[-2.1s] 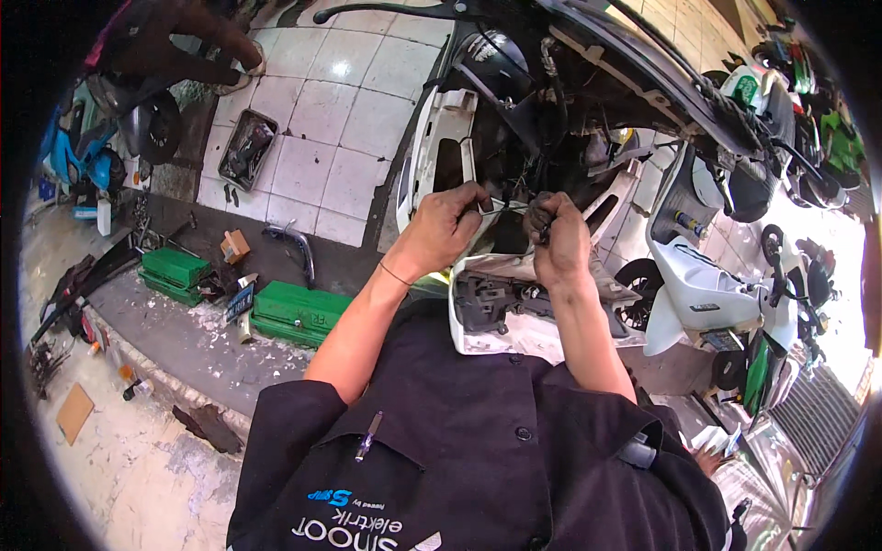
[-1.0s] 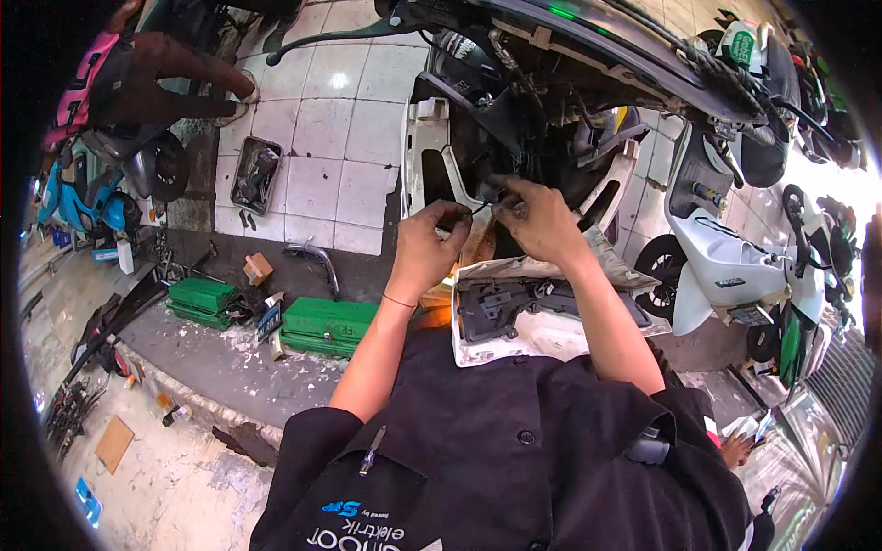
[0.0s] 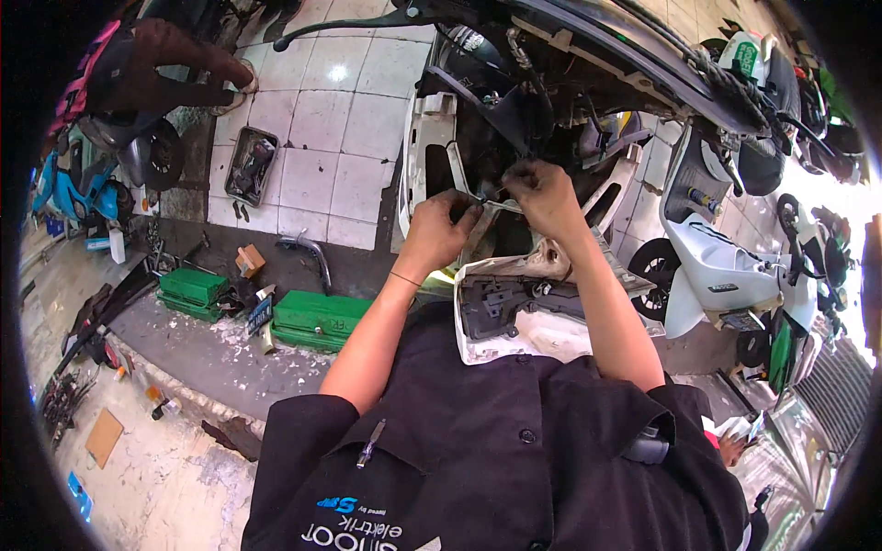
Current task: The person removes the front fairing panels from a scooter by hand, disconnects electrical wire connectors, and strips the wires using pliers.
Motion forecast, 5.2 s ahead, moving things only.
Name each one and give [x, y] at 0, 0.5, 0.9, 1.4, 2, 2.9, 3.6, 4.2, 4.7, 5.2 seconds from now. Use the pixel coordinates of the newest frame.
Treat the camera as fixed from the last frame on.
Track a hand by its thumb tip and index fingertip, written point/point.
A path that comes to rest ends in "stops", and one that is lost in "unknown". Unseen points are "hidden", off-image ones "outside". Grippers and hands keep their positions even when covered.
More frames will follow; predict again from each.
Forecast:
left hand: [476, 208]/[468, 207] [478, 209]/[471, 201] [479, 198]/[478, 204] [464, 202]/[466, 215] [471, 207]/[484, 211] [492, 200]/[484, 198] [482, 202]/[492, 211] [490, 219]/[488, 202] [457, 199]/[463, 215] [465, 205]/[478, 218]
right hand: [505, 183]/[507, 178] [506, 202]/[501, 189] [511, 204]/[503, 190] [516, 196]/[515, 183] [500, 209]/[501, 203] [500, 196]/[502, 194] [506, 204]/[506, 205] [494, 221]/[504, 227] [489, 215]/[492, 205] [482, 218]/[482, 215]

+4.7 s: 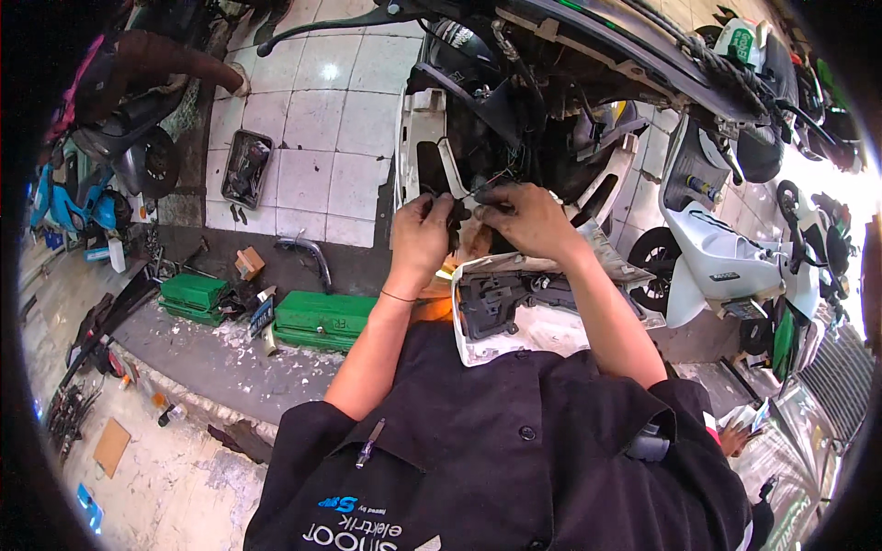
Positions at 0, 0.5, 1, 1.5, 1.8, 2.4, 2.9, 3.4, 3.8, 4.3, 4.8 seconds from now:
thin black electrical wire: [466, 197] [468, 207] [479, 218] [492, 214] [498, 210] [495, 215] [498, 211] [498, 214] [493, 212] [499, 215] [463, 186]
black wire insulation sleeve: hidden hidden hidden [497, 222] [500, 224] [498, 225] [505, 222] [510, 233] [520, 247] [547, 274] hidden
left hand: [451, 195]/[457, 211] [459, 201]/[473, 214] [468, 221]/[464, 229] [488, 225]/[479, 208] [491, 224]/[490, 208] [484, 212]/[493, 216] [491, 225]/[490, 220] [490, 230]/[481, 225] [494, 230]/[486, 221] [487, 217]/[491, 224] [443, 195]/[447, 194]
right hand: [483, 210]/[487, 200] [476, 214]/[477, 211] [489, 227]/[496, 226] [510, 216]/[517, 227] [508, 226]/[518, 230] [507, 228]/[514, 235] [513, 230]/[521, 243] [521, 256]/[539, 262] [528, 278]/[547, 285] [576, 322]/[597, 309] [747, 294]/[735, 311]

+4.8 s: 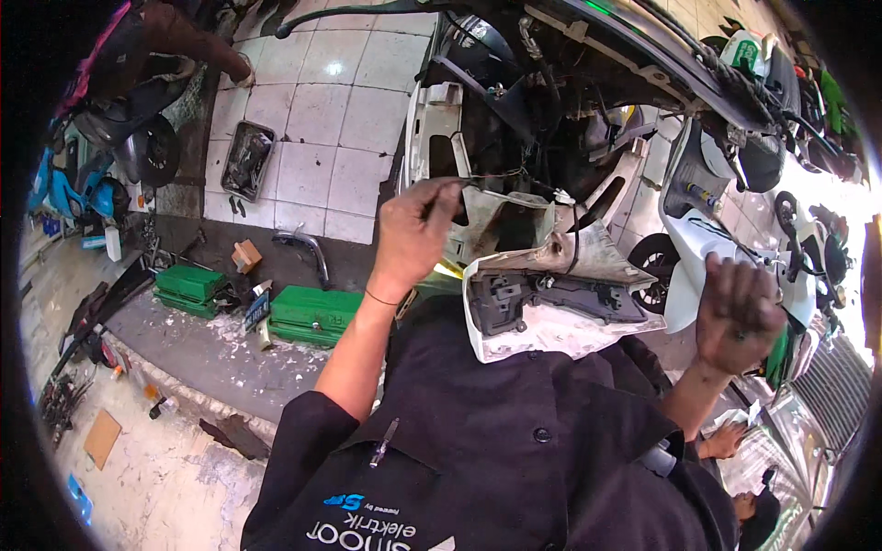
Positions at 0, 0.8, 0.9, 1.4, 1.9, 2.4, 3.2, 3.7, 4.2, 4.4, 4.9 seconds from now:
thin black electrical wire: [475, 180] [477, 204] [478, 207] [491, 203] [479, 201] [485, 205] [500, 219] [507, 210] [499, 200] stops
left hand: [455, 189]/[459, 189] [459, 199]/[458, 197] [462, 204]/[456, 200] [472, 218]/[466, 212] [452, 180]/[459, 187] [470, 194]/[466, 197] [487, 226]/[487, 223] [494, 225]/[491, 216] [474, 209]/[473, 208] [487, 216]/[483, 209] [483, 215]/[480, 209]
right hand: [752, 295]/[740, 311] [617, 238]/[626, 208] [530, 228]/[528, 192] [520, 211]/[514, 193] [507, 220]/[507, 209] [503, 200]/[504, 185] [514, 234]/[524, 219] [517, 210]/[518, 222] [534, 212]/[540, 203] [521, 206]/[526, 216] [525, 212]/[533, 204]

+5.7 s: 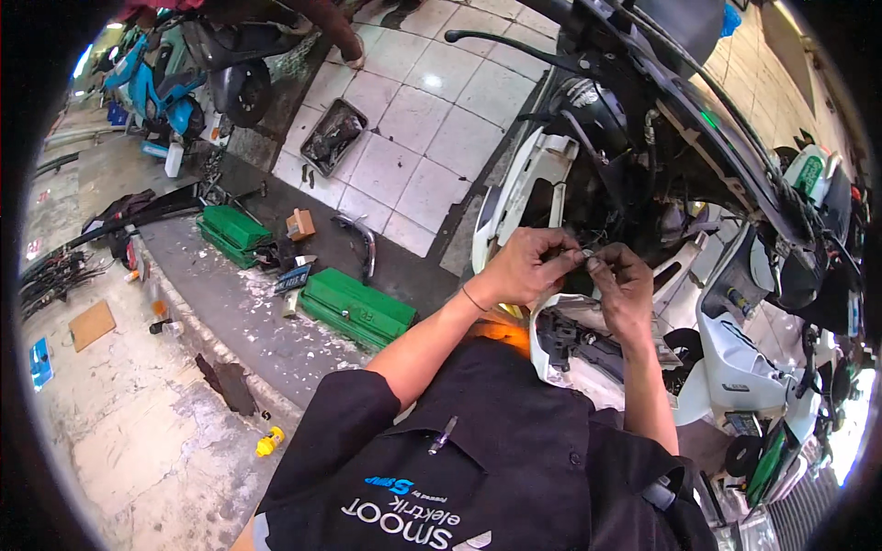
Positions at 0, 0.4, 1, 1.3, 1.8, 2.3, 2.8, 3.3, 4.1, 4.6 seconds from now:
left hand: [577, 257]/[571, 258] [578, 264]/[576, 256] [569, 254]/[566, 247] [566, 259]/[563, 253] [578, 258]/[576, 244] [583, 255]/[577, 242] [579, 251]/[575, 238] [583, 248]/[580, 235] stops
right hand: [591, 262]/[592, 264] [599, 254]/[590, 262] [602, 262]/[598, 256] [588, 261]/[590, 258] [594, 249]/[590, 254] [597, 247]/[598, 253] [610, 243]/[607, 248] [596, 241]/[595, 244] [592, 243]/[584, 249] [602, 237]/[590, 244]

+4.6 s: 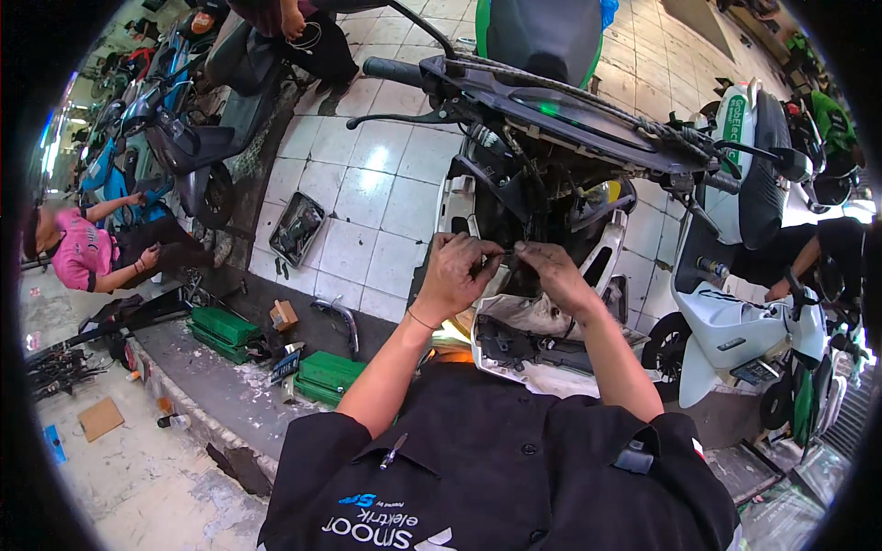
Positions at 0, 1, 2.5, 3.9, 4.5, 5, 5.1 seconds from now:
left hand: [496, 260]/[497, 254] [498, 257]/[496, 256] [505, 261]/[499, 261] [504, 268]/[502, 262] [512, 265]/[507, 257] [510, 271]/[510, 261] [511, 272]/[512, 262]
right hand: [518, 249]/[513, 259] [527, 254]/[523, 255] [521, 267]/[521, 260] [523, 258]/[519, 267] [532, 261]/[530, 257] stops

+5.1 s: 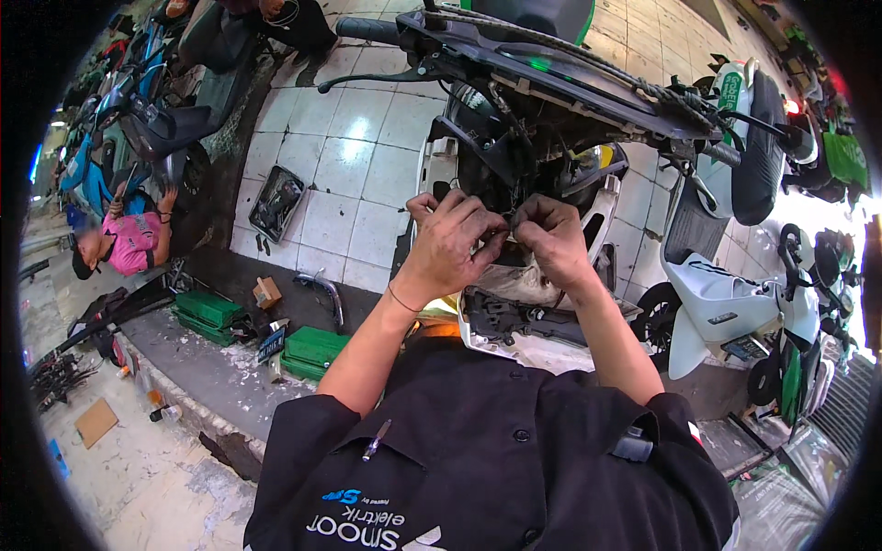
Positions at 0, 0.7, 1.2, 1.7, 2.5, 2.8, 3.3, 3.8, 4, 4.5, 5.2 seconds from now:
thin black electrical wire: [509, 226] [509, 223] [499, 220] [489, 217] [474, 234] [462, 231] [455, 236] [462, 232] [462, 235] [464, 227] [496, 226]
left hand: [498, 239]/[500, 229] [498, 233]/[499, 226] [492, 233]/[488, 222] [481, 224]/[483, 220] [438, 236]/[420, 227] [452, 247]/[448, 235] [443, 245]/[439, 235] [455, 241]/[448, 231] [457, 242]/[450, 232] [461, 230]/[458, 228] [488, 229]/[483, 223]
right hand: [518, 229]/[518, 231] [518, 229]/[514, 226] [506, 224]/[504, 224] [487, 225]/[490, 211] [472, 239]/[478, 240] [470, 236]/[473, 237] [462, 244]/[467, 244] [467, 240]/[470, 238] [471, 244]/[473, 237] [473, 240]/[474, 227] [505, 235]/[506, 225]

